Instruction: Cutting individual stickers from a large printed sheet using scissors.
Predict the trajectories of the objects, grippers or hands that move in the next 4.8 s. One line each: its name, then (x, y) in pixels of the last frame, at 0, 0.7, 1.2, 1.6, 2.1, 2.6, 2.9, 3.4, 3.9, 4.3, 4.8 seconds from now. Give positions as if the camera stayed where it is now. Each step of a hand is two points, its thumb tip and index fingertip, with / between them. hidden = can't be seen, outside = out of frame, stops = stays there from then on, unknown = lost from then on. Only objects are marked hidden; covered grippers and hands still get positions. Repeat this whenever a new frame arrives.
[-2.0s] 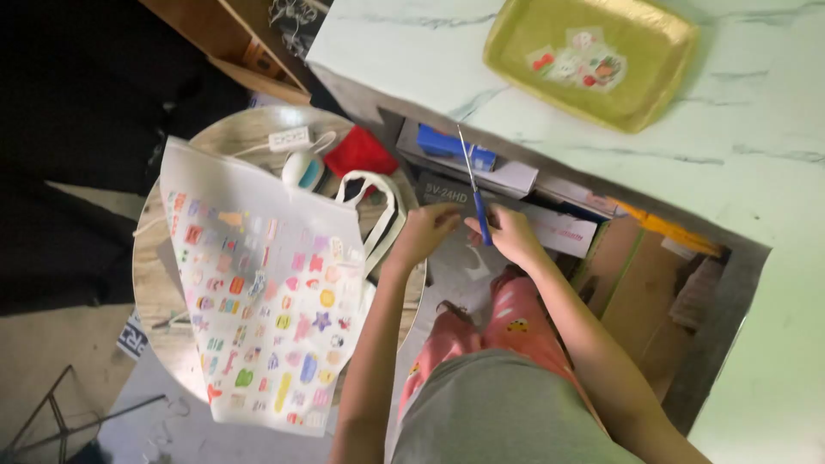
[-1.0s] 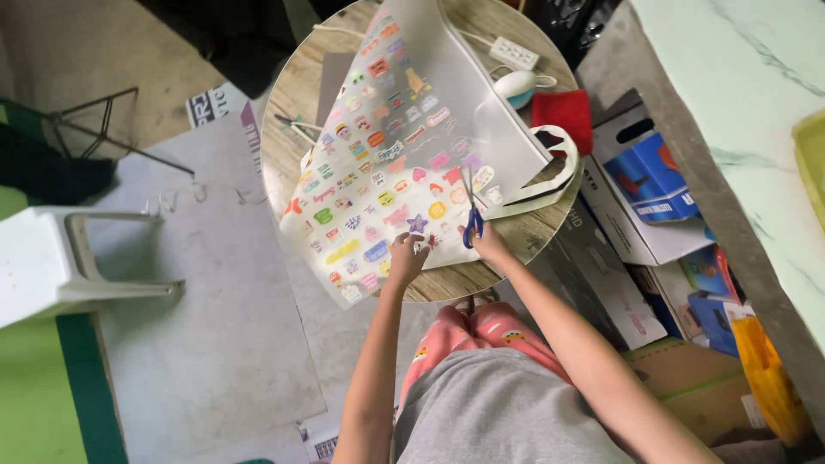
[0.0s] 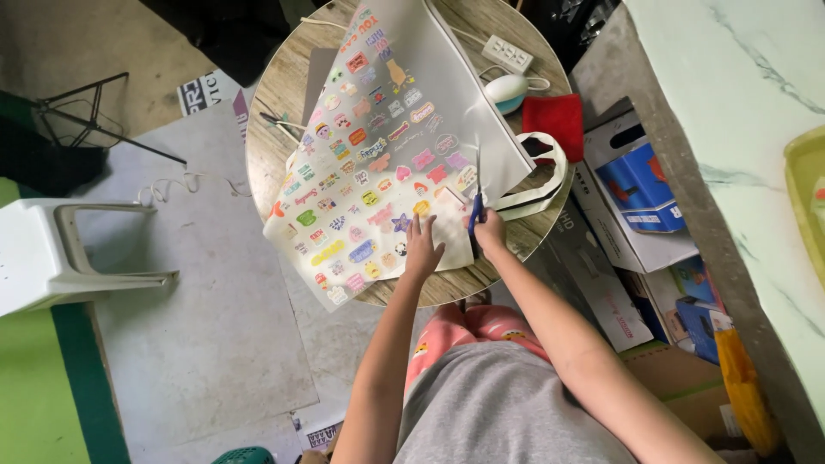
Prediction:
blue-handled scissors: (478, 200) (468, 198) (476, 186) (466, 201) (462, 196) (512, 127) (535, 136) (485, 205) (474, 227) (529, 228) (530, 205)
large translucent sticker sheet: (389, 161) (379, 162) (380, 160) (373, 165) (365, 165) (383, 173) (396, 175) (436, 127) (495, 117) (505, 117) (503, 113)
left hand: (444, 247)/(434, 217) (434, 254)/(427, 225) (421, 243)/(411, 226) (421, 240)/(418, 234) (435, 272)/(437, 276) (346, 289)/(361, 269) (293, 291)/(320, 261) (417, 236)/(419, 222) (477, 236)/(488, 234) (427, 209)/(441, 201) (409, 210)/(402, 198)
right hand: (462, 219)/(470, 217) (453, 217)/(463, 214) (461, 203)/(469, 202) (448, 219)/(457, 215) (439, 211)/(451, 208) (472, 144)/(484, 142) (499, 149)/(509, 147) (463, 216)/(477, 201) (493, 245)/(497, 232) (529, 235)/(536, 235) (532, 226)/(546, 219)

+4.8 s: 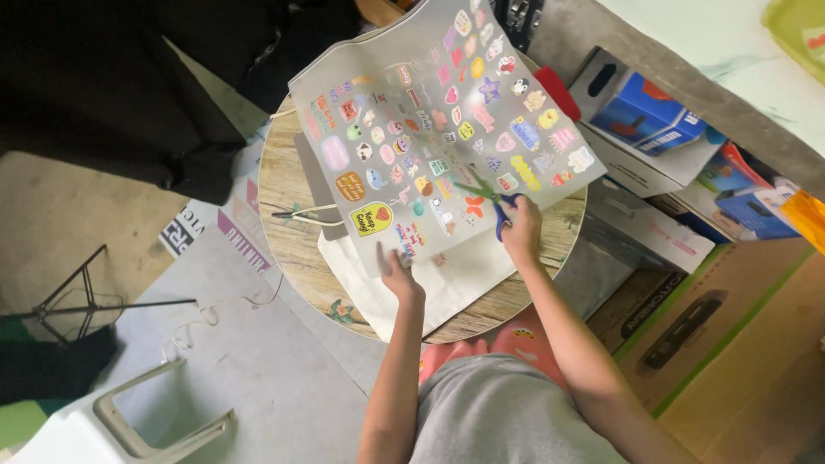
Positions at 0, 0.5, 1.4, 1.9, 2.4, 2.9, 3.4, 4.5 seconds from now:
blue-handled scissors: (492, 197) (466, 214) (439, 212) (465, 197) (460, 204) (463, 210) (463, 212) (509, 224)
large translucent sticker sheet: (432, 135) (426, 136) (434, 134) (432, 140) (440, 141) (436, 146) (434, 145) (457, 159)
left hand: (392, 251)/(381, 244) (383, 269)/(375, 265) (373, 273)/(368, 272) (388, 285)/(387, 285) (429, 300)/(429, 295) (387, 260)/(385, 259) (391, 267)/(387, 264) (415, 269)/(413, 276)
right hand: (503, 213)/(511, 203) (488, 230)/(486, 216) (446, 235)/(451, 211) (464, 221)/(477, 209) (459, 229)/(472, 218) (463, 235)/(478, 226) (459, 234)/(476, 228) (496, 234)/(498, 239)

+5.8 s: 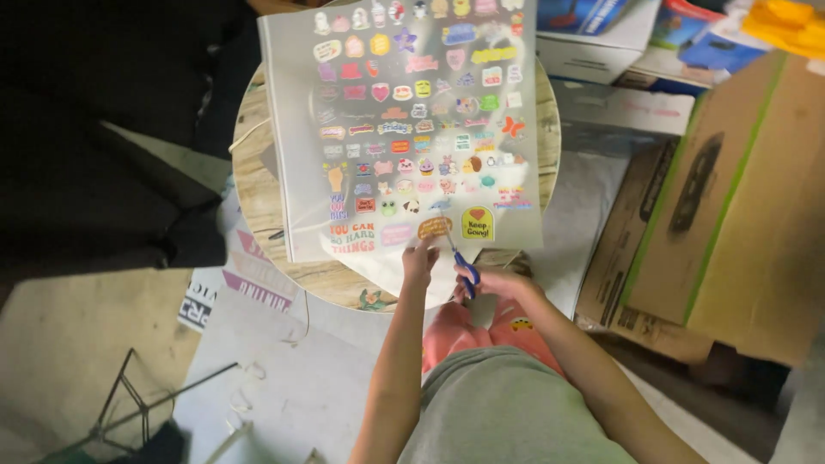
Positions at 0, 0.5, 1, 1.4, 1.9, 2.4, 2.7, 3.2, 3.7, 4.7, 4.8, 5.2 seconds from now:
blue-handled scissors: (458, 256) (453, 282) (452, 263) (452, 263) (451, 268) (451, 263) (451, 257) (449, 250) (453, 248) (436, 266) (433, 268) (432, 277)
large translucent sticker sheet: (406, 122) (387, 115) (387, 119) (387, 120) (386, 124) (384, 125) (383, 125) (382, 130) (392, 134) (375, 148) (367, 152) (371, 173)
left hand: (429, 235)/(428, 239) (422, 222)/(419, 219) (428, 233)/(428, 233) (429, 236)/(431, 237) (429, 240)/(430, 239) (428, 241)/(429, 243) (428, 243)/(428, 244) (430, 245)/(429, 248) (428, 251)/(435, 253) (379, 254)/(380, 257) (394, 257)/(393, 254) (400, 281)/(387, 279)
right hand: (457, 264)/(459, 280) (452, 295)/(453, 314) (445, 264)/(444, 284) (445, 266)/(441, 288) (447, 273)/(442, 292) (444, 272)/(444, 285) (446, 266)/(445, 279) (442, 257)/(442, 272) (446, 250)/(439, 262) (433, 272)/(439, 283) (429, 275)/(437, 287) (434, 282)/(451, 289)

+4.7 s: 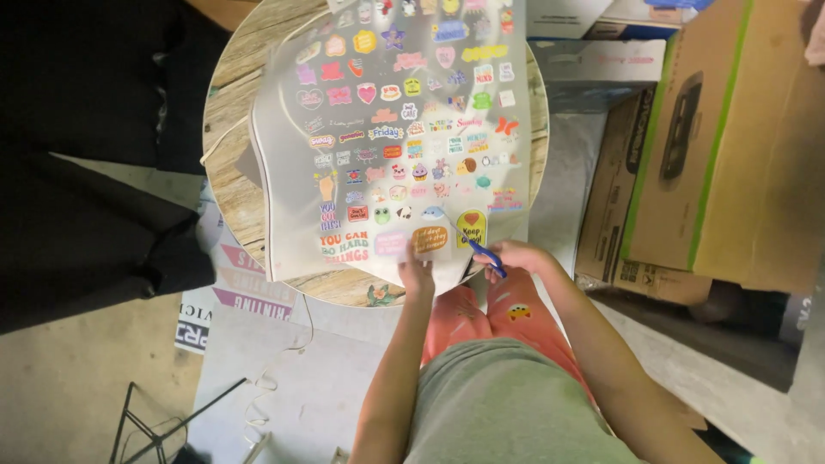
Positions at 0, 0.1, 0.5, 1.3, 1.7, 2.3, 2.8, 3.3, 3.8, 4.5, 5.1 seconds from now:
blue-handled scissors: (476, 247) (473, 250) (472, 259) (475, 251) (472, 252) (458, 249) (454, 246) (451, 241) (451, 237) (459, 237) (463, 250)
large translucent sticker sheet: (389, 133) (384, 138) (391, 160) (402, 158) (402, 151) (405, 150) (410, 146) (412, 144) (416, 140) (417, 135) (424, 127)
left hand: (409, 244)/(409, 246) (427, 244)/(424, 242) (437, 268)/(421, 268) (439, 270)/(431, 278) (443, 267)/(432, 272) (452, 264)/(439, 266) (459, 261)/(446, 262) (465, 260)/(450, 260) (471, 258)/(455, 256) (378, 264)/(377, 265) (402, 248)/(392, 248)
right hand: (474, 254)/(481, 264) (470, 258)/(479, 268) (477, 264)/(493, 269) (482, 254)/(499, 256) (476, 254)/(492, 258) (461, 252)/(477, 258) (456, 249)/(472, 256) (455, 243)/(471, 248) (456, 241)/(470, 242) (464, 243)/(478, 244) (463, 239)/(469, 260)

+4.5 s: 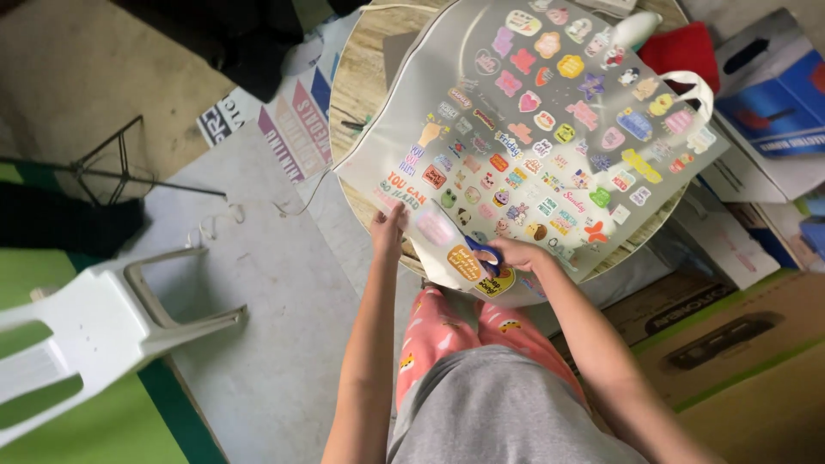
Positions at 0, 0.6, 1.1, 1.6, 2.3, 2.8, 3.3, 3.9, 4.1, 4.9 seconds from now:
blue-handled scissors: (473, 246) (468, 257) (479, 248) (485, 242) (477, 230) (470, 227) (468, 226) (469, 225) (472, 221) (475, 219)
large translucent sticker sheet: (522, 144) (534, 144) (550, 140) stops
left hand: (398, 204)/(396, 204) (426, 211)/(419, 204) (439, 213)/(403, 189) (439, 211)/(443, 212) (442, 206)/(445, 206) stops
right hand: (473, 253)/(480, 264) (476, 250)/(464, 268) (473, 250)/(472, 267) (480, 247)/(481, 265) (474, 231)/(461, 251) (464, 229)/(451, 248) (464, 224)/(446, 240) (462, 227)/(446, 242) (467, 226)/(449, 238) (470, 224)/(454, 238)

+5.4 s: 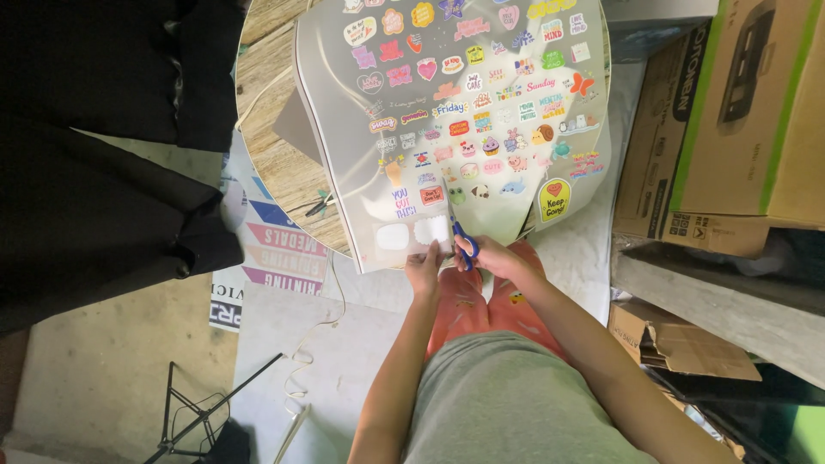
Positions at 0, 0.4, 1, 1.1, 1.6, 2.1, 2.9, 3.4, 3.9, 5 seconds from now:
blue-handled scissors: (458, 228) (458, 225) (459, 220) (459, 220) (454, 216) (455, 219) (501, 254) (556, 263) (564, 245) (551, 235)
large translucent sticker sheet: (451, 112) (451, 113) (452, 113) (451, 112) (448, 111) (451, 112) (451, 121) (460, 127) (461, 121) (466, 124)
left hand: (434, 243)/(430, 241) (435, 244)/(430, 242) (434, 246)/(430, 242) (433, 246)/(429, 241) (431, 244)/(426, 241) (434, 248)/(433, 245) (421, 244)/(397, 254) (483, 214)/(496, 222) (497, 206)/(501, 204) (513, 207)/(515, 210)
right hand: (458, 236)/(456, 253) (458, 230)/(457, 247) (459, 230)/(463, 247) (459, 230)/(464, 246) (455, 226)/(459, 240) (456, 228)/(456, 242) (499, 265)/(504, 283) (555, 268)/(549, 290) (559, 250)/(559, 264) (551, 244)/(540, 261)

